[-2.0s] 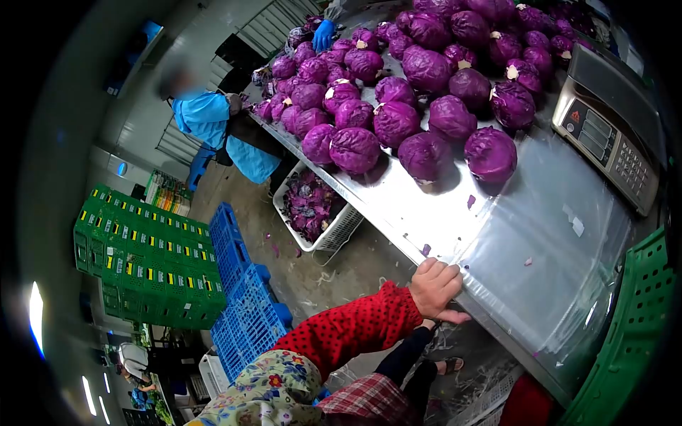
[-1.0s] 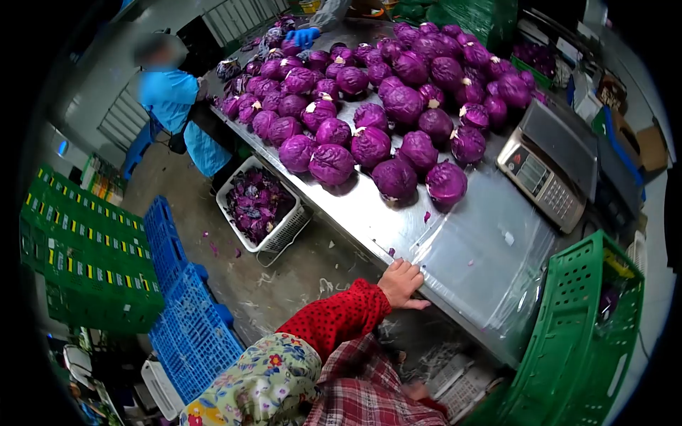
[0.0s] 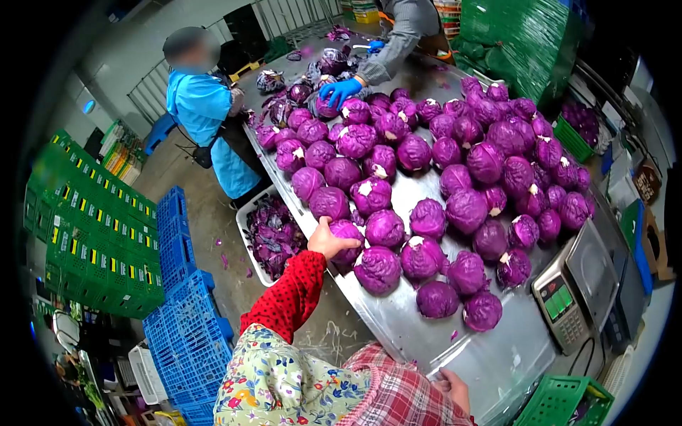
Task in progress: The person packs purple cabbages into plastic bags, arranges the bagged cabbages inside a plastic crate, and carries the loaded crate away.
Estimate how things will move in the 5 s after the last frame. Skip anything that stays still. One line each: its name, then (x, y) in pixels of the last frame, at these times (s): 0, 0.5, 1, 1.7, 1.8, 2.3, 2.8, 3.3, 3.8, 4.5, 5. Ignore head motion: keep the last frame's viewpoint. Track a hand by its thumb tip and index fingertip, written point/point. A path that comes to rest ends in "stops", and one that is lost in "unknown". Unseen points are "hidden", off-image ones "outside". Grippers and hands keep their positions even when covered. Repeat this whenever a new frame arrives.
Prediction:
purple cabbage with white stem: (343, 243) (460, 279) (595, 280) (601, 289) (601, 289) (601, 289) (601, 289) (601, 289) (601, 289) (520, 392) outside
large purple cabbage: (467, 210) (467, 210) (467, 211) (509, 241) (525, 250) (549, 327) (519, 358) (506, 356) (554, 290) (586, 263) (586, 263)
purple cabbage: (574, 210) (574, 210) (574, 210) (574, 210) (574, 210) (574, 210) (571, 204) (473, 196) (458, 202) stops
left hand: (357, 243)/(328, 219) (464, 291)/(454, 253) (471, 234)/(488, 197) (523, 244)/(518, 213) (537, 264)/(536, 223) (581, 269)/(592, 247) (574, 220)/(582, 192) (506, 240)/(522, 201) (564, 307)/(566, 267) (542, 354)/(562, 337) (463, 391)/(475, 386)
right hand: (433, 384)/(441, 371) (495, 337)/(493, 310) (597, 280)/(607, 280) (558, 321)/(567, 315) (573, 325)/(582, 320) (566, 339)/(563, 321) (542, 367)/(530, 348) (531, 365)/(520, 346) (592, 318)/(602, 317) (539, 404)/(536, 383) outside

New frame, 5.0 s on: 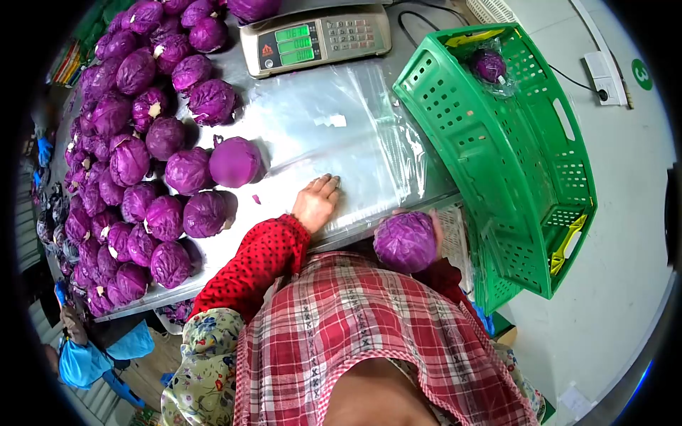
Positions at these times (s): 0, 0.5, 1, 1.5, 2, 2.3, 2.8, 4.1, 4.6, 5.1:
purple cabbage with white stem: (406, 242) (369, 218) (378, 210) (360, 186) (350, 206) (326, 196) (457, 224) (412, 267) (378, 257) (319, 285)
clear plastic bag: hidden (336, 143) (352, 169) (355, 178) (366, 234) (341, 224) (478, 248) (432, 315) (389, 327) (349, 331)
left hand: (336, 206)/(336, 189) (334, 184)/(330, 181) (340, 219)/(359, 178) (346, 249)/(359, 235) (295, 242)/(270, 240) (266, 183)/(243, 191) (305, 216)/(302, 211) (356, 326)/(378, 317) (314, 339)/(315, 330) (285, 361)/(272, 359)
right hand: (431, 210)/(395, 212) (384, 181)/(352, 190) (404, 182)/(385, 175) (393, 172)/(398, 156) (424, 146)/(423, 141) (380, 126)/(388, 126) (631, 208)/(614, 199) (510, 286)/(496, 283) (462, 288)/(454, 283) (422, 233)/(419, 228)

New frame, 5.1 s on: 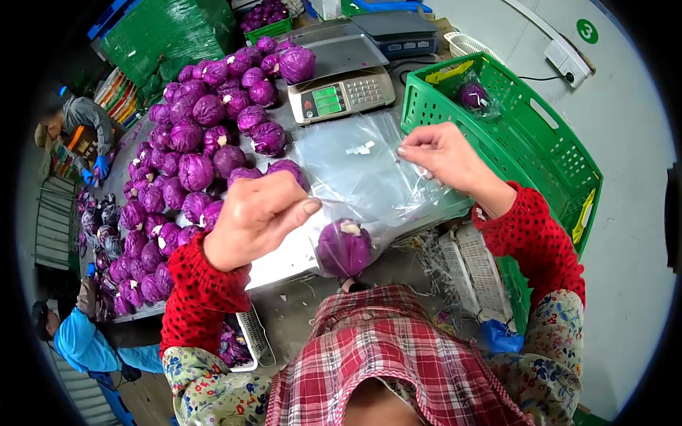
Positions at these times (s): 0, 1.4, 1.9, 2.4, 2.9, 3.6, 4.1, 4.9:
purple cabbage with white stem: (344, 248) (360, 215) (360, 215) (360, 215) (359, 212) (360, 222) (356, 209) (366, 178)
clear plastic bag: (357, 218) (387, 249) (385, 244) (372, 245) (362, 215) (358, 215) (350, 197) (370, 171)
left hand: (302, 194)/(293, 199) (357, 302)/(357, 298) (352, 296)/(349, 293) (335, 294)/(330, 285) (337, 237)/(338, 227) (306, 211)/(307, 224) (303, 188)/(310, 205) (361, 202)/(357, 180)
right hand: (402, 150)/(403, 155) (376, 306)/(380, 294) (378, 299)/(379, 285) (505, 283)/(509, 285) (397, 220)/(393, 216) (403, 189)/(405, 190) (375, 157)/(380, 159) (388, 162)/(383, 157)

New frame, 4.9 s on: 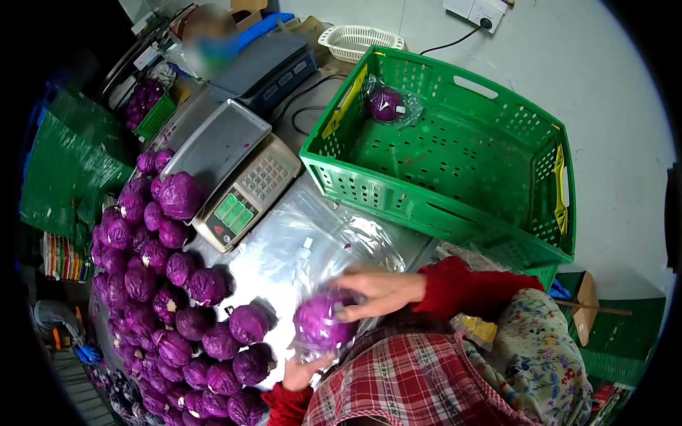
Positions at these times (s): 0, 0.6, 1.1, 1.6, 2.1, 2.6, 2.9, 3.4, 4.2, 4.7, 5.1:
purple cabbage with white stem: (325, 319) (368, 132) stops
large purple cabbage: (181, 195) (181, 195) (180, 196) (337, 233) (375, 283) (371, 294) (364, 300) (326, 303) (310, 365) (307, 372) (336, 358)
clear plastic bag: (325, 314) (376, 136) (377, 130) stops
clear plastic bag: hidden hidden hidden hidden (321, 282) (314, 287) (317, 284) (321, 296) (312, 381) (294, 396) (362, 380)
left hand: (335, 351)/(317, 320) (337, 291)/(313, 269) (336, 310)/(330, 301) (330, 305)/(321, 302) (337, 294)/(334, 297) (336, 306)/(334, 294) (340, 310)/(338, 296) (350, 324)/(348, 297) (276, 406)/(273, 407) (238, 419)/(244, 417) outside/(348, 425)
right hand: (339, 316)/(328, 291) (385, 117)/(386, 129) (166, 209)/(171, 177) (352, 199)/(327, 206) (390, 251)/(370, 258) (384, 255)/(354, 274) (368, 262)/(349, 278) (356, 284)/(353, 249) (340, 325)/(337, 320) (319, 331)/(322, 322) (413, 331)/(412, 321)

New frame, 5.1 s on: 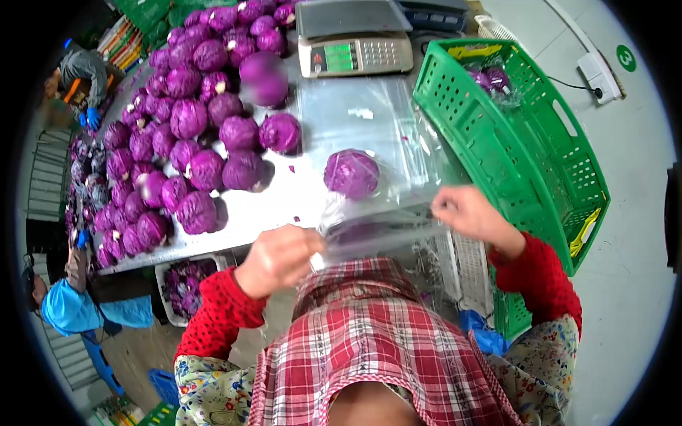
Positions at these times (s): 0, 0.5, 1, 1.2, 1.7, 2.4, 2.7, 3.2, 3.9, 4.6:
large purple cabbage: (351, 174) (351, 174) (351, 174) (351, 174) (343, 164) (343, 164) (343, 168) (345, 179) (512, 92) (475, 78)
clear plastic bag: (368, 202) (365, 229) (359, 236) (368, 228) (344, 169) (334, 164) (334, 165) (345, 181) (509, 88) (483, 84)
left hand: (307, 248)/(315, 240) (335, 286)/(331, 283) (309, 284)/(300, 262) (322, 251)/(304, 196) (285, 161)/(310, 167) (283, 165)/(289, 169) (274, 153)/(288, 167) (329, 192)/(311, 158) (428, 91)/(410, 60) (194, 100)/(168, 109)
right hand: (438, 200)/(440, 192) (352, 296)/(360, 288) (466, 285)/(469, 278) (408, 204)/(408, 186) (398, 168)/(389, 171) (367, 129)/(366, 126) (365, 123)/(368, 133) (362, 186)/(355, 152) (527, 82)/(510, 83) (300, 79)/(295, 79)

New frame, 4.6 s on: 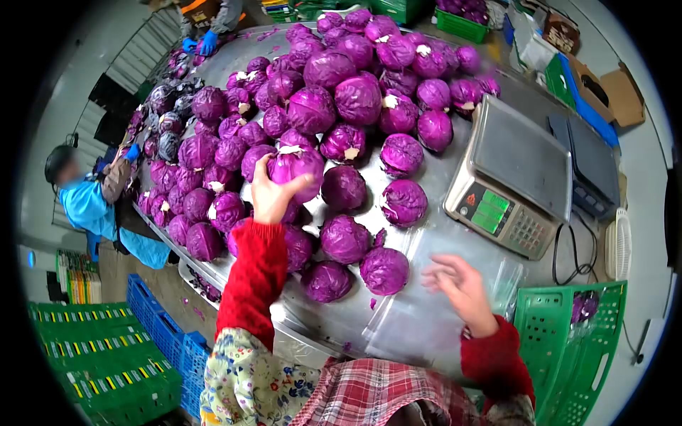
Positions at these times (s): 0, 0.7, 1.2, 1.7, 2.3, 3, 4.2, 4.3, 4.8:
purple cabbage: (295, 174) (459, 394) (441, 382) (446, 370) (458, 359) (454, 393) (429, 403) (429, 403) (415, 367)
clear plastic bag: hidden hidden hidden (457, 349) (464, 373) outside outside outside (415, 396)
left hand: (313, 181)/(275, 156) (418, 353)/(429, 344) (423, 351)/(434, 345) (423, 348)/(432, 344) (412, 388)/(435, 388) (446, 399)/(438, 395) (350, 422)/(363, 425) (365, 412)/(389, 397) (380, 359)/(382, 361)
right hand: (446, 272)/(440, 254) (490, 386)/(470, 374) (471, 374)/(450, 362) (476, 365)/(469, 343) (486, 359)/(505, 357) (517, 376)/(520, 372) outside outside/(456, 413) (452, 390)/(454, 385)

